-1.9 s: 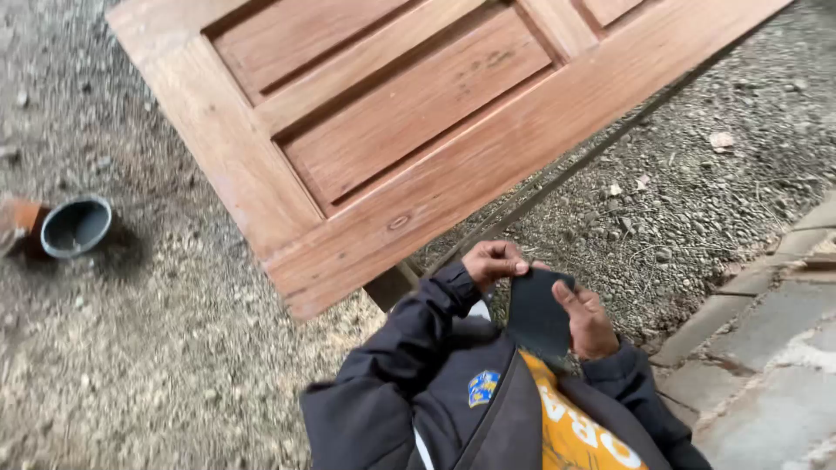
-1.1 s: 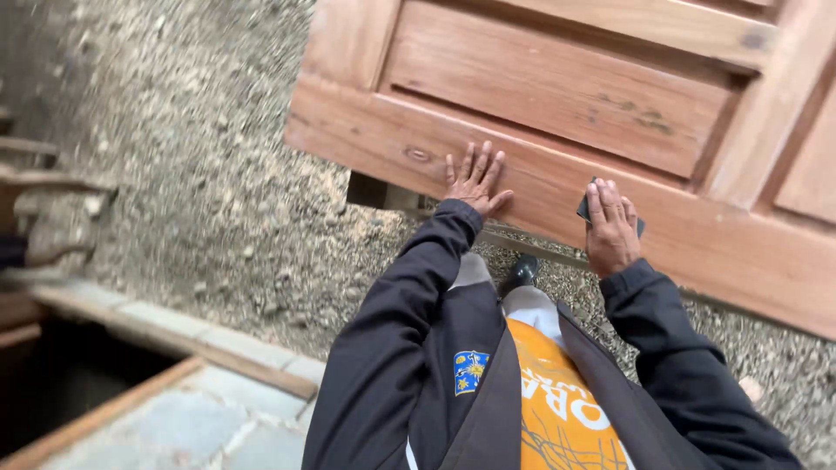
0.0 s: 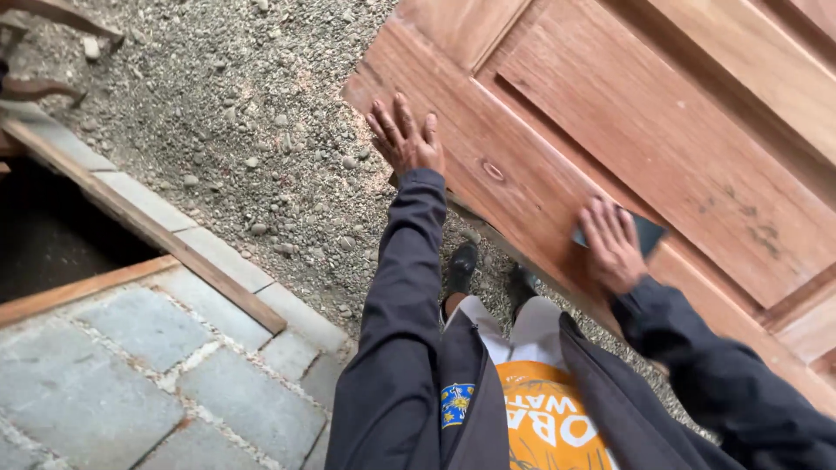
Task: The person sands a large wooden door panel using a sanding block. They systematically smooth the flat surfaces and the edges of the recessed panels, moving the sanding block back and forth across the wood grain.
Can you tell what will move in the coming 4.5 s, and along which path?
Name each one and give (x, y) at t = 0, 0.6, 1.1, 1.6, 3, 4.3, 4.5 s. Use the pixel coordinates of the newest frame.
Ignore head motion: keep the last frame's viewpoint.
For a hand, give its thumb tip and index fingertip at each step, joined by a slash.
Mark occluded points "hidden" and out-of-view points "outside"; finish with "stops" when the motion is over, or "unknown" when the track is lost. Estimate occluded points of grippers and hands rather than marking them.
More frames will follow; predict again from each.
black sandpaper sheet: (623, 232) (598, 196) (554, 228) (598, 250) (614, 297) (618, 320) (619, 326)
left hand: (434, 118)/(399, 97) (410, 159)/(393, 154) (536, 211)/(531, 206) (581, 243)/(568, 225) (574, 281)/(588, 296) (598, 299)/(587, 297) (600, 297)/(585, 296)
right hand: (594, 247)/(581, 214) (569, 213)/(554, 186) (567, 208)/(555, 186) (615, 268)/(608, 251) (642, 294)/(623, 307) (626, 311)/(626, 310) (639, 322)/(618, 299)

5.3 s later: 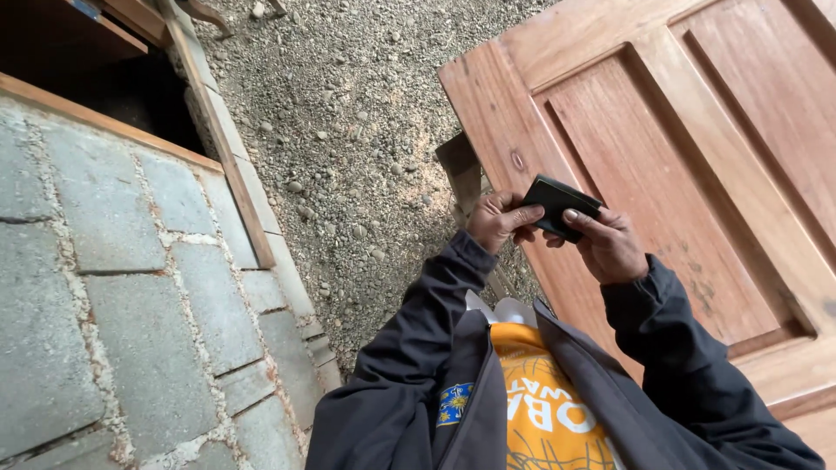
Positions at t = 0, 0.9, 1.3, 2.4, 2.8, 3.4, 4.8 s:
black sandpaper sheet: (560, 208) (549, 224) (548, 226) (547, 185) (529, 159) (504, 104) (484, 83)
left hand: (543, 209)/(534, 212) (530, 199)/(531, 208) (540, 210)/(541, 218) (476, 144)/(472, 149) (452, 134)/(443, 140) (446, 138)/(444, 141) (449, 140)/(446, 142)
right hand: (558, 213)/(558, 215) (559, 207)/(550, 227) (545, 220)/(546, 227) (554, 199)/(545, 181) (531, 179)/(527, 156) (500, 136)/(503, 102) (497, 103)/(482, 81)

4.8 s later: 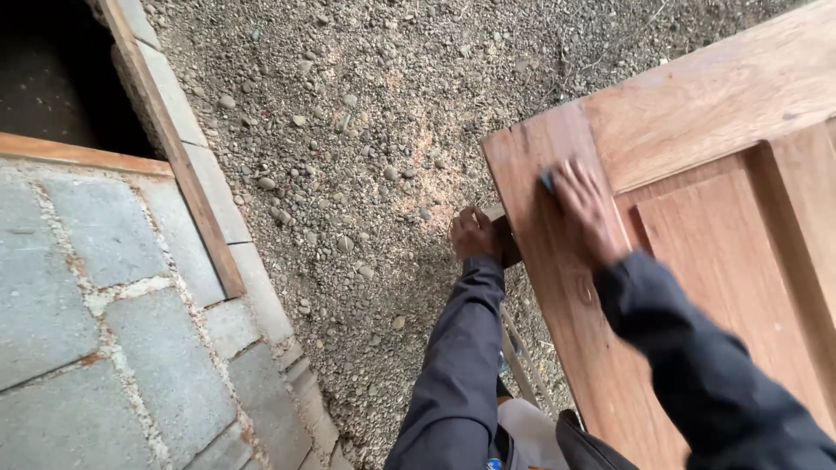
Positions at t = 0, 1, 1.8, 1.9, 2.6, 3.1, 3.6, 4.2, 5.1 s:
black sandpaper sheet: (553, 180) (527, 147) (534, 225) (510, 152) (487, 146) (477, 152) (478, 135) (511, 200) (573, 291)
right hand: (568, 213)/(552, 179) (537, 168)/(526, 143) (596, 296)/(586, 267) (548, 201)/(540, 176) (502, 178)/(486, 154) (492, 178)/(473, 152) (501, 163)/(479, 132) (515, 224)/(510, 196) (568, 312)/(576, 288)

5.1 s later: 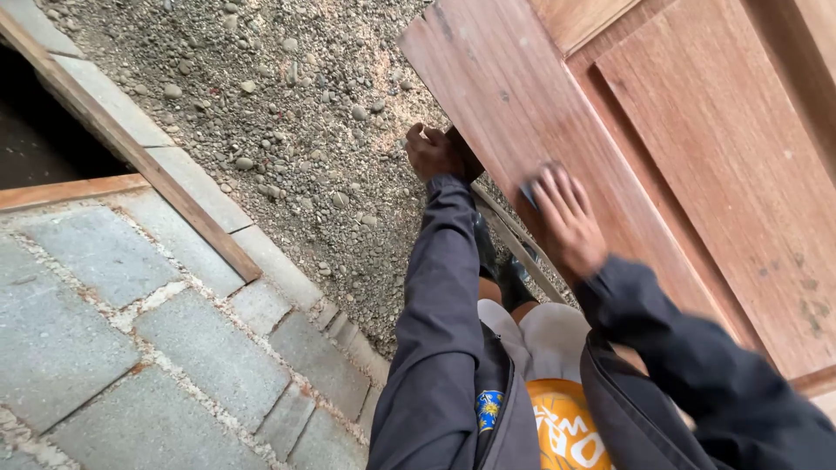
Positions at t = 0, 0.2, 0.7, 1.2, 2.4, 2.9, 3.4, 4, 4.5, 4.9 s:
black sandpaper sheet: (533, 191) (484, 115) (524, 176) (538, 202) (539, 176) (580, 244) (578, 241) (586, 228) (559, 157) (540, 79)
right hand: (533, 214)/(533, 186) (491, 144)/(483, 114) (520, 202)/(519, 178) (552, 230)/(537, 202) (550, 205)/(537, 180) (586, 274)/(578, 248) (575, 270)/(579, 238) (600, 262)/(587, 226) (578, 186)/(559, 152) (548, 110)/(540, 81)

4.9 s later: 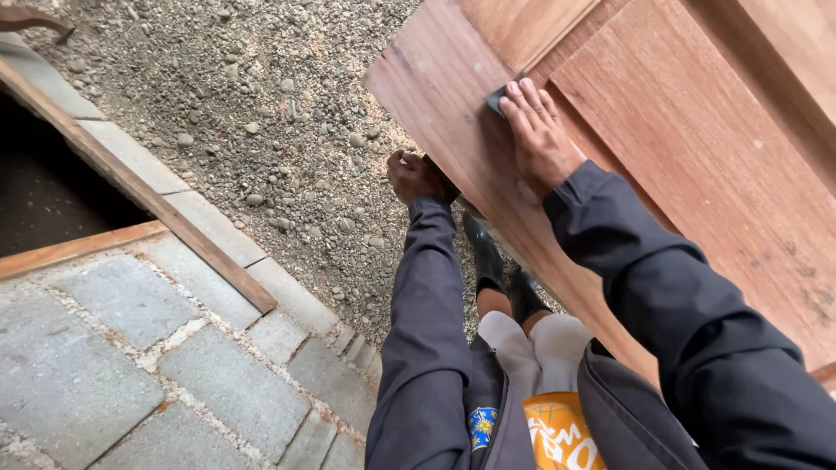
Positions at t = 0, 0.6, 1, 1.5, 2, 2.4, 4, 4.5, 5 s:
black sandpaper sheet: (502, 99) (526, 148) (477, 89) (598, 266) (496, 180) (484, 226) (630, 388) (636, 395) (542, 278)
left hand: (405, 153)/(402, 153) (408, 155)/(405, 153) (407, 157)/(406, 153) (408, 155)/(406, 152) (409, 150)/(402, 151) (438, 214)/(421, 211) unknown
right hand: (514, 127)/(502, 101) (529, 184)/(522, 152) (502, 101)/(477, 83) (607, 284)/(595, 255) (515, 199)/(498, 174) (504, 241)/(478, 225) (646, 404)/(629, 387) (657, 408)/(634, 391) (555, 298)/(548, 281)

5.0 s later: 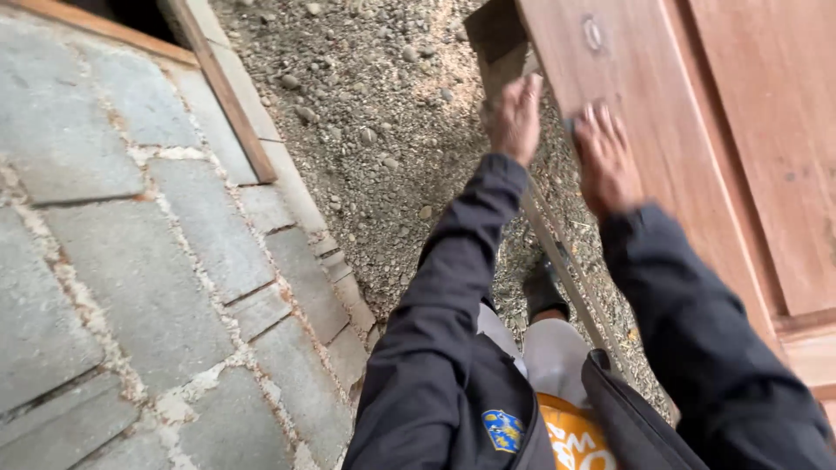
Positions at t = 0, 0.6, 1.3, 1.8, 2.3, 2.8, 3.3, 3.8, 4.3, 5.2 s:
black sandpaper sheet: (575, 125) (585, 108) (626, 178) (616, 101) (623, 79) (665, 144) (709, 232) (723, 276) (653, 136) (588, 76)
left hand: (537, 74)/(545, 95) (550, 42)/(553, 48) (545, 52)/(538, 52) (552, 37)/(546, 66) (550, 44)/(539, 61) (549, 48)/(549, 55) (542, 47)/(539, 64) (542, 49)/(539, 66) (548, 31)/(541, 59) (537, 57)/(541, 60)
right hand: (579, 152)/(579, 132) (588, 145)/(590, 117) (622, 204)/(633, 174) (625, 139)/(623, 112) (635, 118)/(629, 90) (679, 186)/(672, 149) (720, 257)/(708, 225) (729, 310)/(720, 275) (671, 157)/(653, 124) (600, 97)/(587, 67)

